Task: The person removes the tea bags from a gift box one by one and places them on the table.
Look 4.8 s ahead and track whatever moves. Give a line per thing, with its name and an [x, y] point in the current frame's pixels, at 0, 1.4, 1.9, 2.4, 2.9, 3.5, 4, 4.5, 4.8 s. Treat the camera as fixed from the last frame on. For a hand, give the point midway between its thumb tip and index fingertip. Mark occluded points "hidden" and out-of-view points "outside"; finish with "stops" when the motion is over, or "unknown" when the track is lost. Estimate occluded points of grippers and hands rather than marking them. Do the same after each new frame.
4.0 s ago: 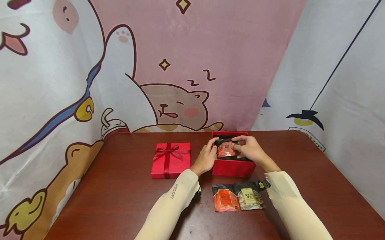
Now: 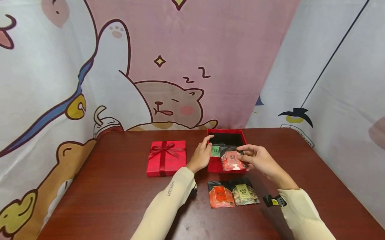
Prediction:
pink and black tea bag: [232, 159] [238, 172] [240, 176] [244, 179] [246, 179] [252, 179] [258, 181] [262, 182] [263, 183]
right hand: [242, 154] [246, 166] [249, 170] [252, 172] [254, 172] [260, 172] [265, 174] [269, 175] [270, 176]

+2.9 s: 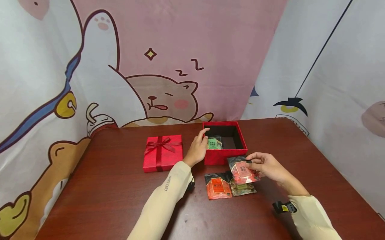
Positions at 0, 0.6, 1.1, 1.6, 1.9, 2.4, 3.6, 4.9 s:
pink and black tea bag: [243, 170] [249, 170] [255, 171] [258, 172] [260, 173] stops
right hand: [250, 162] [256, 162] [261, 164] [265, 165] [267, 165] [268, 168] [270, 168] [274, 161]

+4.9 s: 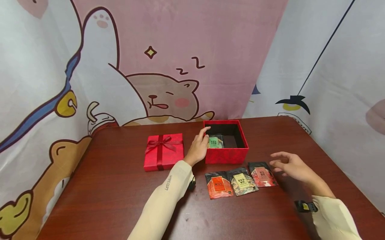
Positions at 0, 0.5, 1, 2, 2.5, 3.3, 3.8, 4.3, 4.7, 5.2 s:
right hand: [276, 160] [272, 153] [268, 147] [257, 140] [251, 138] [245, 137] [242, 138] [239, 138] [234, 137] [234, 136]

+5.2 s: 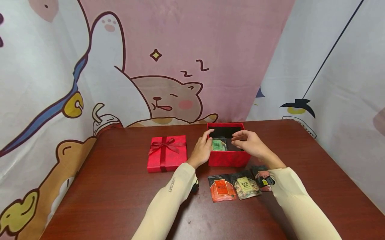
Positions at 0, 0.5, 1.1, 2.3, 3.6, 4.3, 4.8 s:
right hand: [237, 139] [235, 138] [233, 137] [227, 138] [226, 135] stops

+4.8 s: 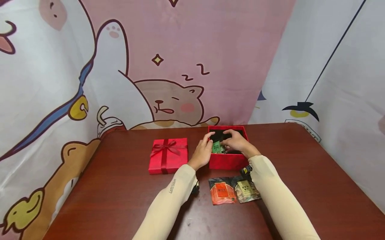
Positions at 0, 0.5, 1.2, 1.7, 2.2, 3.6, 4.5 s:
right hand: [226, 138] [224, 142] [227, 137] [228, 135] [230, 136] [232, 137] [234, 140]

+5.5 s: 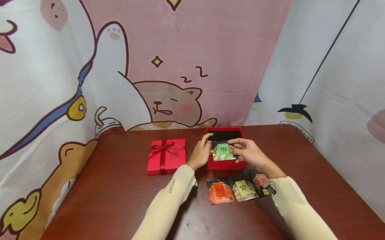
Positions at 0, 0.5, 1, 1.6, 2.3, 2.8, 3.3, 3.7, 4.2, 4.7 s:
green and black tea bag: [223, 151] [225, 156] [225, 160] [227, 167] [229, 178] [229, 187] [230, 195] [230, 200] [229, 208] [229, 218]
right hand: [233, 146] [235, 151] [234, 155] [236, 163] [238, 173] [236, 181] [236, 189] [237, 195] [237, 205] [237, 213]

